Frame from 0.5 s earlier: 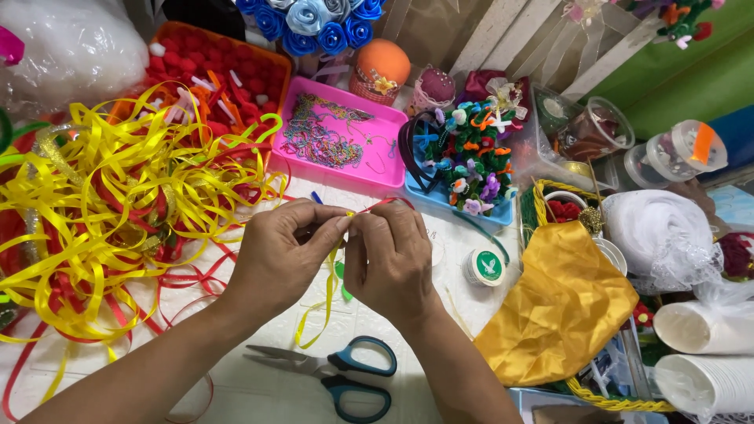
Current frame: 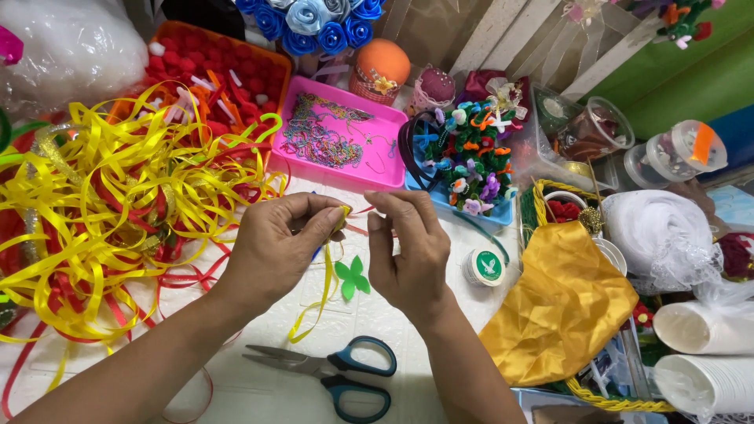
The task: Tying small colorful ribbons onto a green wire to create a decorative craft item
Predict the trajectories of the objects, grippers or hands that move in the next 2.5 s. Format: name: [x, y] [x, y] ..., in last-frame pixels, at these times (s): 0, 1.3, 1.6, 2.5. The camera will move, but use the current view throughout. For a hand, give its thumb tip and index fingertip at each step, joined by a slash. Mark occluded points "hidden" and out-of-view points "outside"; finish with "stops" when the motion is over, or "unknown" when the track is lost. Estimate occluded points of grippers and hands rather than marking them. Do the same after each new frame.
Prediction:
left hand: [337, 212]/[347, 210] [339, 232]/[349, 201] [339, 232]/[357, 194] [337, 215]/[345, 187]
right hand: [380, 212]/[363, 195] [364, 220]/[353, 226] [361, 222]/[350, 226] [367, 220]/[348, 216]

